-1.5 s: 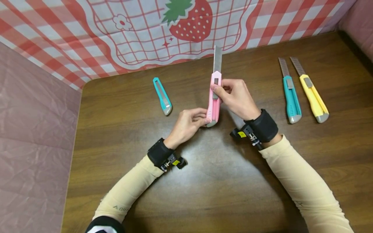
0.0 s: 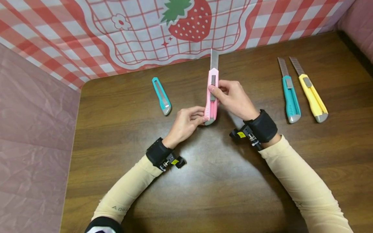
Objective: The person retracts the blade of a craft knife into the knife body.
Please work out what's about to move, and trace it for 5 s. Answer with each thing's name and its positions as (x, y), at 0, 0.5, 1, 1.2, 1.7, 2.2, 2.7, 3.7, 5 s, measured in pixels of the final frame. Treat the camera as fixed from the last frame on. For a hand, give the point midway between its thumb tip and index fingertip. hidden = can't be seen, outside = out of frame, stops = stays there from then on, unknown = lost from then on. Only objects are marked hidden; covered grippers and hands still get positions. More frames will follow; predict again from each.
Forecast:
right hand: (213, 90) (212, 93) (213, 95) (212, 96) (209, 95) stops

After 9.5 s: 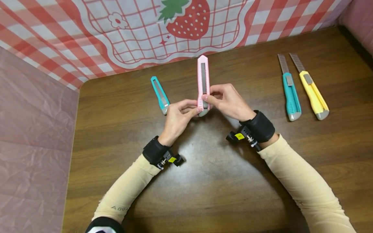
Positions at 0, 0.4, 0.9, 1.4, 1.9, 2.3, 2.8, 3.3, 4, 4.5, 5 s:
pink craft knife: (203, 86) (203, 87) (203, 87) (202, 88) (201, 87) (197, 87) (181, 90) (175, 88) stops
left hand: (205, 106) (205, 107) (205, 108) (204, 107) (202, 105) (194, 100) (180, 90) (179, 89) (180, 90) (181, 90) (187, 94)
right hand: (207, 99) (206, 100) (206, 100) (205, 97) (205, 95) (201, 94) (187, 96) (184, 91) (184, 91) (186, 90) (218, 72)

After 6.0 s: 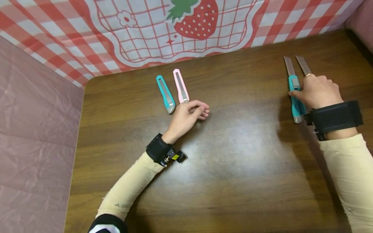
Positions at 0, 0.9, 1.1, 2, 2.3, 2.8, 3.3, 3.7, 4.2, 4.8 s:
large teal craft knife: (297, 99) (288, 96) (278, 89) (226, 95) (224, 99) (228, 104) (227, 105) (228, 106) (228, 105) (227, 102)
left hand: (210, 108) (212, 112) (213, 113) (220, 114) (222, 116) (224, 121) (224, 122) (225, 124) (224, 122) (223, 119)
right hand: (299, 95) (290, 93) (281, 84) (227, 94) (225, 97) (229, 88) (230, 90) stops

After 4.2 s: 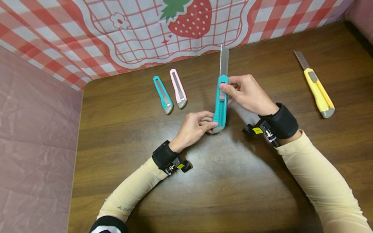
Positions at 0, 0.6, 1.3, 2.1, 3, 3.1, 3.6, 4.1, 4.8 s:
large teal craft knife: (221, 104) (220, 101) (221, 102) (218, 99) stops
left hand: (221, 121) (219, 118) (221, 119) (218, 117) stops

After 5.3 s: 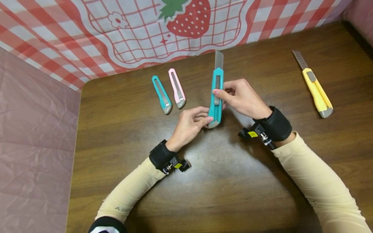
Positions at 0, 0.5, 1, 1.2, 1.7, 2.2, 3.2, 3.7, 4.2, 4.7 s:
large teal craft knife: (216, 98) (215, 97) (218, 93) (218, 93) (217, 92) (216, 91) (214, 88) (212, 86) (213, 84) (212, 83)
left hand: (216, 115) (215, 114) (217, 115) (216, 115) (215, 115) (214, 113) (213, 111) (211, 110) stops

